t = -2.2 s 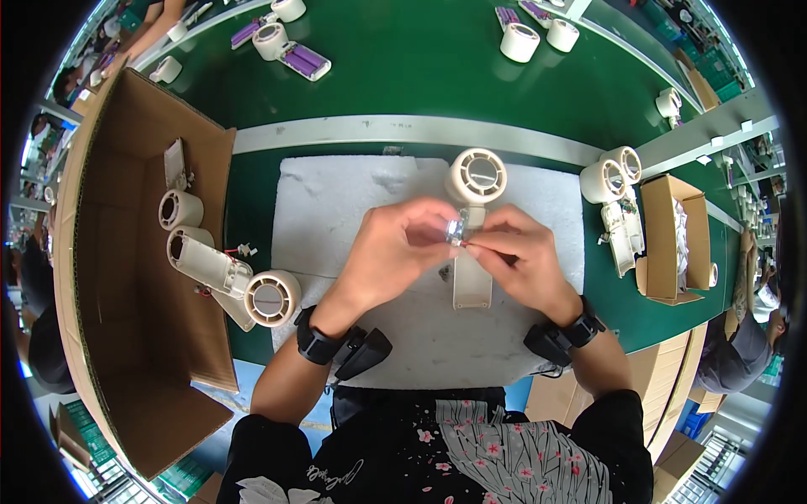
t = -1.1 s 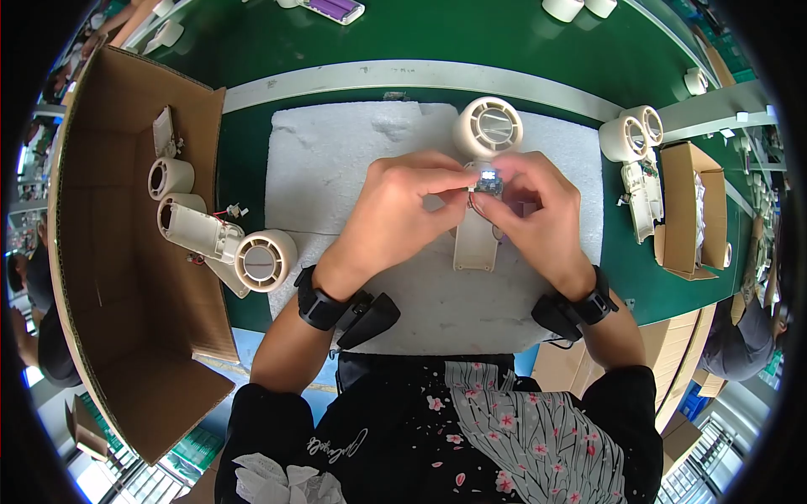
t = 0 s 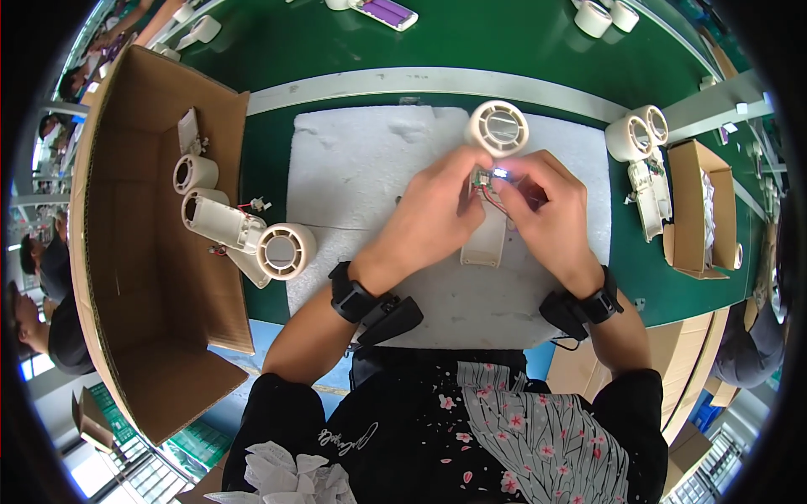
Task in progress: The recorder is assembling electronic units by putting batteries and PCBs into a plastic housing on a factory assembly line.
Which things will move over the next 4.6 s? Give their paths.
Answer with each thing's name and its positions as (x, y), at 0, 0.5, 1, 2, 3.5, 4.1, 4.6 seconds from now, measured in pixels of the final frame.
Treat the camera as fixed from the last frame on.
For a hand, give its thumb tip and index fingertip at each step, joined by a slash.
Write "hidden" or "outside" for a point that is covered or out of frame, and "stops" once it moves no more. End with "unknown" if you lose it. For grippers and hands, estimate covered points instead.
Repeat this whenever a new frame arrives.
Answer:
small circuit board with LED: (489, 178) (487, 185) (486, 186) (495, 194) (499, 194) (501, 193) (493, 186)
purple battery pack: (532, 195) (530, 204) (527, 208) hidden (541, 219) stops
left hand: (475, 206)/(485, 166) (470, 205)/(491, 169) (475, 197)/(492, 165) (483, 200)/(501, 180) (489, 205)/(513, 184) (489, 203)/(515, 184) (481, 200)/(506, 179)
right hand: (500, 184)/(502, 167) (498, 194)/(499, 178) (497, 196)/(495, 179) (507, 194)/(509, 174) (557, 236)/(559, 218) (560, 230)/(560, 222) (619, 123)/(631, 107)

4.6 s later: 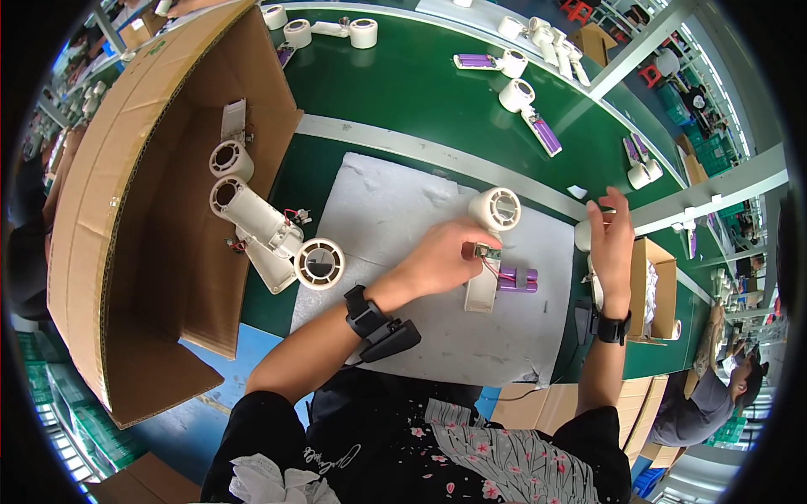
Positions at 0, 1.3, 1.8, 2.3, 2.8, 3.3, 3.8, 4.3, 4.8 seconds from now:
white fan housing: (488, 237) (480, 227) (481, 228) (481, 228) (481, 229) (484, 230) (484, 237) (530, 117) (576, 120)
purple battery pack: (517, 280) (510, 290) (481, 284) (481, 278) (480, 277) (479, 276) (479, 287) (526, 138) (571, 129)
white fan housing: (347, 31) (347, 31) (347, 31) (347, 31) (347, 31) (347, 31) (347, 31) (347, 31) (463, 53)
left hand: (475, 261)/(498, 248) (471, 253)/(488, 233) (472, 251)/(491, 235) (471, 248)/(493, 237) (474, 274)/(492, 238) (474, 273)/(491, 235) (474, 272)/(492, 237) (486, 252)/(494, 216) (501, 260)/(503, 251)
right hand: (588, 218)/(600, 207) (514, 326)/(503, 251) (482, 314)/(484, 257) (485, 308)/(487, 269) (481, 303)/(494, 276) (477, 303)/(491, 269) (477, 312)/(480, 257) (526, 158)/(537, 120) (472, 65)/(485, 52)

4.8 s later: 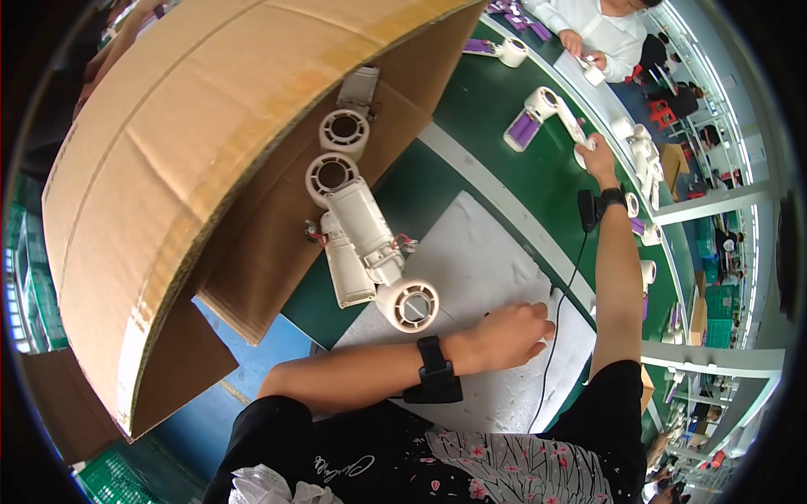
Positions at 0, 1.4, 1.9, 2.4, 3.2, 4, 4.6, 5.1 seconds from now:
white fan housing: (579, 139) (547, 349) stops
white fan housing: (348, 120) (389, 151) (467, 207) (530, 283) stops
white fan housing: (332, 176) (332, 176) (332, 176) (367, 219) (510, 238) (445, 180) (456, 195) (468, 212)
left hand: (535, 344)/(540, 336) (355, 148)/(359, 117) (400, 181)/(407, 155) (372, 209)/(381, 181) (468, 249)/(518, 250) (458, 215)/(480, 189) (601, 339)/(651, 291) (586, 402)/(659, 321)
right hand: (569, 144)/(584, 136) (549, 331)/(553, 321) stops

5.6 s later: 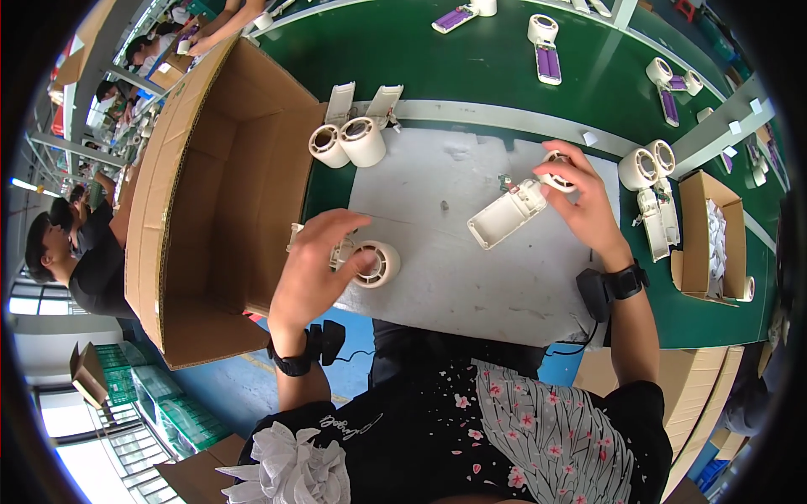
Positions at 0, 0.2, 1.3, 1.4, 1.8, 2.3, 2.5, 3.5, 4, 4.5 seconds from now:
white fan housing: (525, 202) (526, 201) (545, 191) (545, 186) (551, 175) (543, 171) (542, 165) (363, 147) hidden hidden
small circuit board with LED: (504, 183) (506, 183) (522, 175) (522, 171) (528, 165) (523, 159) (519, 157) hidden hidden hidden
white fan housing: (345, 256) (343, 252) (323, 177) stops
large cardboard box: (224, 202) (224, 202) (224, 202) (224, 202) (224, 202) (227, 251) (218, 338) (300, 363) (360, 297) (378, 277)
left hand: (370, 258)/(369, 218) (375, 273)/(370, 235) (331, 206)/(325, 159) (169, 380)/(157, 392) (176, 341)/(143, 321) (156, 368)/(142, 355) (190, 460)/(182, 456) (284, 426)/(281, 427) (341, 352)/(338, 353) (381, 337)/(370, 341)
right hand: (547, 192)/(541, 175) (546, 192)/(539, 175) (558, 186)/(553, 170) (556, 187)/(550, 171) (561, 178)/(555, 161) (556, 174)/(550, 157) (556, 172)/(549, 152) (356, 151)/(329, 154) (381, 183)/(353, 168) (386, 277)/(385, 246)

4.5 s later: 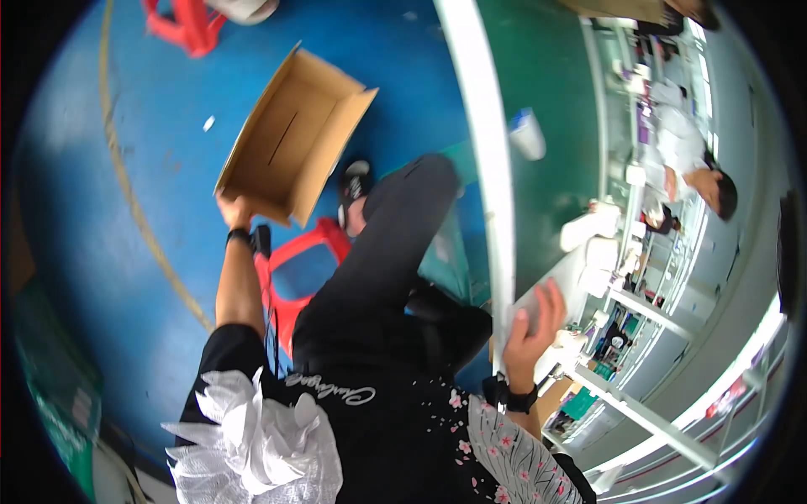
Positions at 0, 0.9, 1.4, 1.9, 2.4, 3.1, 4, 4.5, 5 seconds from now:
bunch of purple battery packs: hidden hidden hidden hidden hidden hidden (588, 137) (558, 165) (584, 204)
purple battery pack: hidden hidden hidden hidden hidden hidden hidden (566, 157) (636, 224)
left hand: (241, 197)/(222, 186) (288, 44)/(289, 39) unknown
right hand: (525, 309)/(539, 288) (495, 309)/(507, 290) (542, 359)/(557, 346) (567, 347)/(573, 344) (557, 341)/(564, 337) (554, 336)/(558, 332) (554, 333)/(556, 328) (554, 332)/(556, 327) (562, 331)/(576, 323)

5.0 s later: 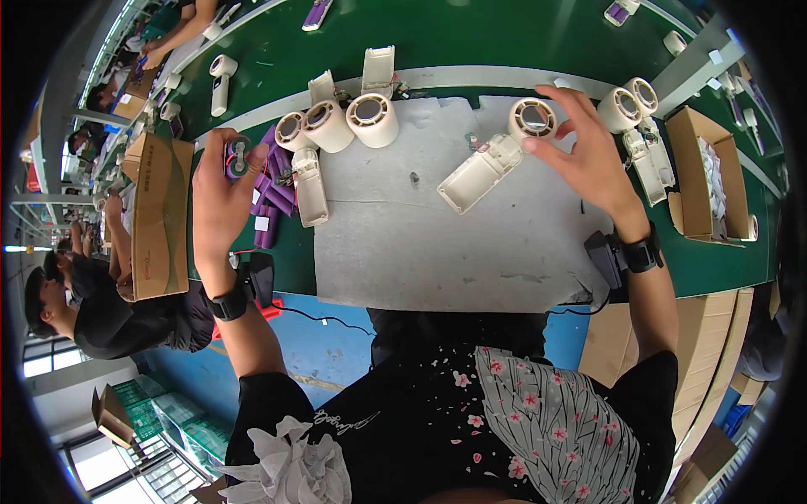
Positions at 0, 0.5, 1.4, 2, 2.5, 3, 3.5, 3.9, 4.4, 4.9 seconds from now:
white fan housing: (502, 156) (508, 179) (513, 159) stops
small circuit board with LED: (474, 142) (479, 153) (486, 171) (489, 183) (493, 176) (497, 168) (493, 169) (497, 162) (505, 167) (511, 162)
purple battery pack: (237, 157) (505, 149) (556, 182) (540, 205) (558, 189) (557, 183) (558, 188) (558, 190) (554, 185) (549, 181)
left hand: (273, 159)/(250, 142) (470, 161)/(507, 124) (494, 188)/(491, 170) (481, 186)/(499, 176) (498, 193)/(510, 179) (502, 183)/(505, 175) (496, 188)/(508, 160) (495, 188)/(497, 155) (492, 186)/(511, 150) (495, 182)/(506, 152)
right hand: (542, 131)/(542, 93) (535, 149)/(534, 104) (525, 177)/(531, 160) (520, 200)/(513, 190) (530, 186)/(518, 168) (526, 176)/(519, 154) (524, 189)/(522, 180) (525, 188)/(523, 181) (519, 190)/(515, 178) (514, 180)/(519, 152)

